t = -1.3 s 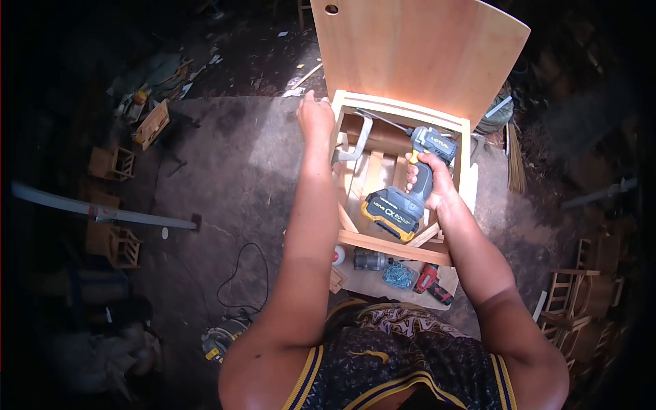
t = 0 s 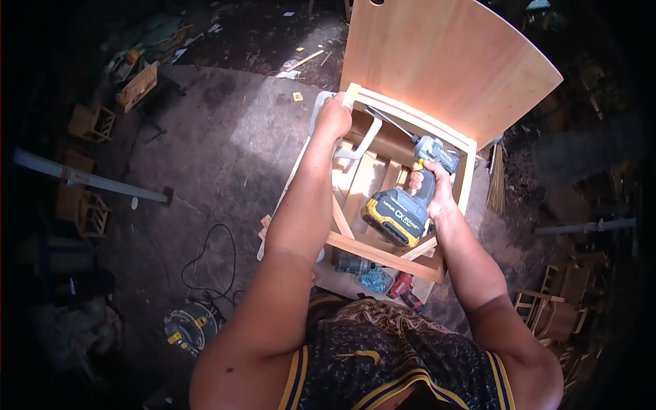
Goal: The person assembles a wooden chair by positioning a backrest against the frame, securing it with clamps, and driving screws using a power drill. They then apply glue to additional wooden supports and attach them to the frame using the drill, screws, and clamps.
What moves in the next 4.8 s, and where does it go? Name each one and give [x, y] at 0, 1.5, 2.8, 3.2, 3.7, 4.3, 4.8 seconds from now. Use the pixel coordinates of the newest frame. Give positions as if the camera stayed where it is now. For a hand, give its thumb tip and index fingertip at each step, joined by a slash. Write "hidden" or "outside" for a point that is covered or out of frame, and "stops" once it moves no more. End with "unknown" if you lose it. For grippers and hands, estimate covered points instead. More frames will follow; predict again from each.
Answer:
gray and yellow impact driver with long bit: [418, 188] [421, 189] [420, 190] [436, 215] [483, 367] outside outside
left hand: [346, 103]/[345, 97] [366, 115]/[356, 95] [346, 117]/[345, 105] [345, 117]/[345, 103] [345, 153]/[339, 136] [477, 339]/[474, 330] [367, 354]/[368, 350]
right hand: [426, 161]/[417, 166] [430, 158]/[411, 163] [440, 162]/[426, 165] [456, 193]/[440, 194] [510, 361]/[499, 352] outside outside

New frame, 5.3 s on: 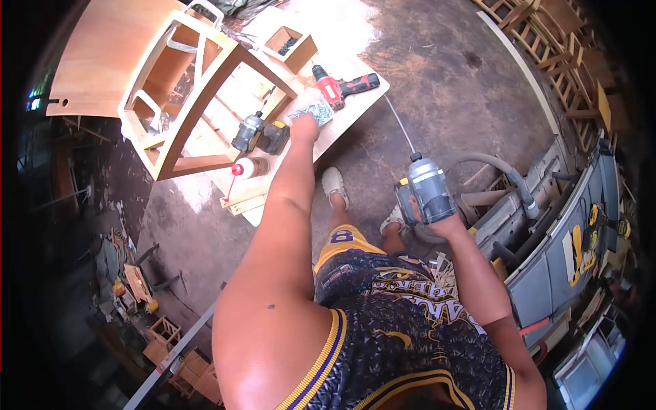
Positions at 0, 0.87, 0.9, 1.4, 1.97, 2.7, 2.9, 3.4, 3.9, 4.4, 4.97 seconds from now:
gray and yellow impact driver with long bit: [427, 193] [351, 189] [347, 195] [255, 270] [136, 249] [120, 152] [125, 120] [129, 112] [134, 106] [146, 106] [146, 106]
small screw: hidden hidden hidden [193, 157] [121, 154] [165, 53] [174, 31] hidden hidden hidden hidden
left hand: [311, 123]/[310, 119] [291, 112]/[290, 115] [289, 111]/[290, 115] [184, 155]/[191, 151] [115, 152]/[121, 149] [162, 50]/[167, 51] [171, 38]/[177, 37] [158, 45]/[163, 45] [143, 47]/[149, 46] [165, 33]/[173, 23] [138, 47]/[147, 39]
right hand: [412, 212]/[417, 194] [343, 207]/[347, 189] [339, 210]/[343, 191] [262, 265]/[250, 238] [152, 246]/[138, 228] [128, 145]/[129, 137] [131, 110]/[135, 106] [134, 103]/[138, 98] [139, 100]/[142, 94] [149, 98]/[152, 92] [149, 99]/[153, 92]

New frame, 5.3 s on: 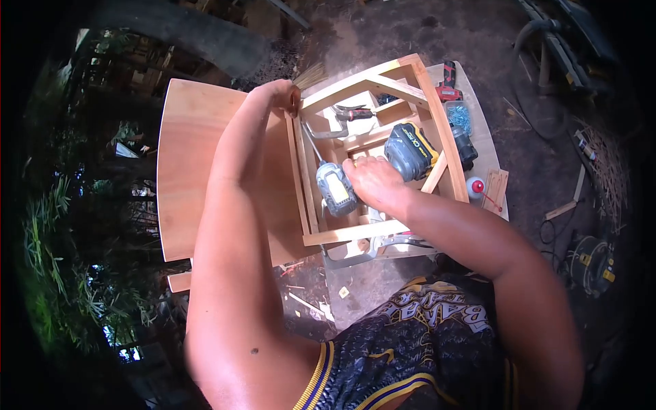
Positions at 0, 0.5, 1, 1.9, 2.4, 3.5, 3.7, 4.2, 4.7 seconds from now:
gray and yellow impact driver with long bit: [375, 172] [376, 170] [369, 168] [390, 174] [525, 103] [482, 141] [482, 141] [482, 141] hidden
locking C-clamp with red and black grip: [346, 116] [346, 116] [346, 116] [346, 116] [346, 116] [346, 116] [346, 116] [342, 103] [335, 114]
left hand: [296, 114]/[298, 109] [293, 113]/[295, 105] [304, 127]/[304, 125] [300, 122]/[300, 118] [319, 141]/[310, 128] [398, 162]/[391, 172] [330, 123]/[336, 129] [295, 122]/[304, 116] [292, 119]/[301, 116]
right hand: [360, 178]/[356, 167] [359, 175]/[358, 167] [351, 175]/[351, 168] [371, 192]/[370, 183] [511, 114]/[515, 97] [511, 146]/[499, 137] [458, 59]/[455, 66] [372, 101]/[359, 100] [364, 113]/[360, 119]

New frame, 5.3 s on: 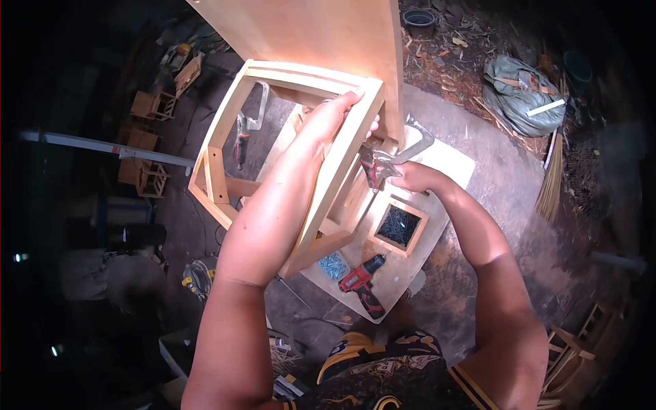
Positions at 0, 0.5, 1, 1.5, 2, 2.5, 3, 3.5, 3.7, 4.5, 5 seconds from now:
locking C-clamp with red and black grip: [381, 163] [380, 163] [393, 138] [392, 131] [389, 133] [389, 123] [392, 129] [386, 138] stops
left hand: [357, 92]/[372, 105] [357, 93]/[371, 104] [359, 90]/[368, 107] [358, 88]/[371, 106] [353, 91]/[365, 99] [357, 93]/[368, 108] [355, 93]/[368, 109] [353, 94]/[358, 108] [352, 92]/[356, 110] [348, 93]/[351, 109] [353, 95]/[363, 112]
right hand: [392, 184]/[382, 172] [386, 185]/[373, 172] [386, 166]/[367, 153] [381, 160]/[373, 154] [376, 159]/[370, 151] [379, 161]/[372, 145] [378, 154]/[368, 141] [383, 166]/[370, 149] [383, 159]/[372, 145] [393, 160]/[380, 149] [382, 163]/[373, 153]

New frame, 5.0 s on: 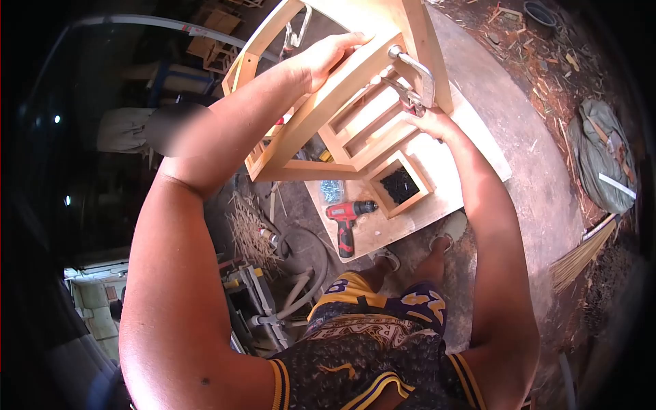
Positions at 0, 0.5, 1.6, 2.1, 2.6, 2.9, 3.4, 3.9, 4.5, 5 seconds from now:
locking C-clamp with red and black grip: [412, 90] [411, 93] [410, 97] [419, 111] [426, 109] [429, 115] [411, 119] [405, 116] [407, 123] [407, 124]
left hand: [367, 37]/[379, 57] [370, 33]/[383, 57] [369, 34]/[380, 49] [371, 36]/[377, 52] [405, 138]/[396, 132] [427, 117]/[428, 122] [403, 115]/[406, 124] [400, 117]/[400, 120] [398, 131]/[405, 130] [399, 124]/[410, 127]
right hand: [401, 117]/[402, 104] [395, 111]/[399, 105] [410, 122]/[414, 109] [421, 131]/[424, 123] [445, 137]/[446, 127] [448, 149]/[448, 142] [424, 155]/[427, 151] [415, 156]/[415, 156] [395, 154]/[396, 163] [387, 138]/[388, 137]

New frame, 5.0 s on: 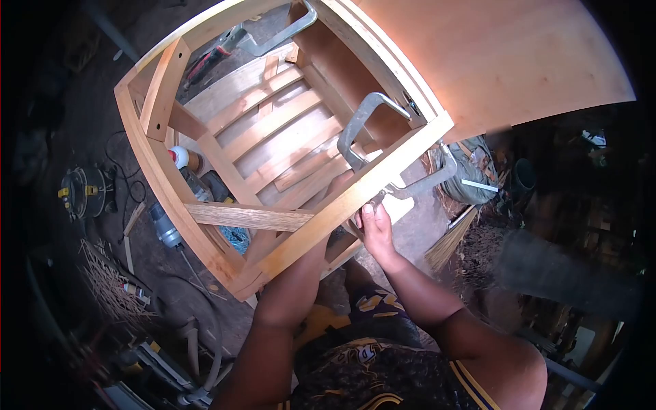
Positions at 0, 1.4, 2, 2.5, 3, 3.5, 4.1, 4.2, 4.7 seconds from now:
locking C-clamp with red and black grip: [377, 187] [381, 215] [448, 261] [473, 248] [455, 259] [373, 379] outside [292, 403] [425, 253]
left hand: [367, 186]/[364, 183] [383, 213]/[379, 220] [463, 302]/[453, 272] [501, 251]/[492, 255] [471, 282]/[469, 254] [434, 386]/[439, 343] outside [357, 405]/[346, 389] [439, 273]/[437, 254]
right hand: [367, 206]/[358, 201] [402, 232]/[401, 224] [475, 292]/[464, 296] [483, 257]/[465, 277] [479, 286]/[469, 272] [433, 362]/[448, 345] [415, 388]/[407, 390] [418, 376]/[410, 386] [457, 286]/[460, 268]

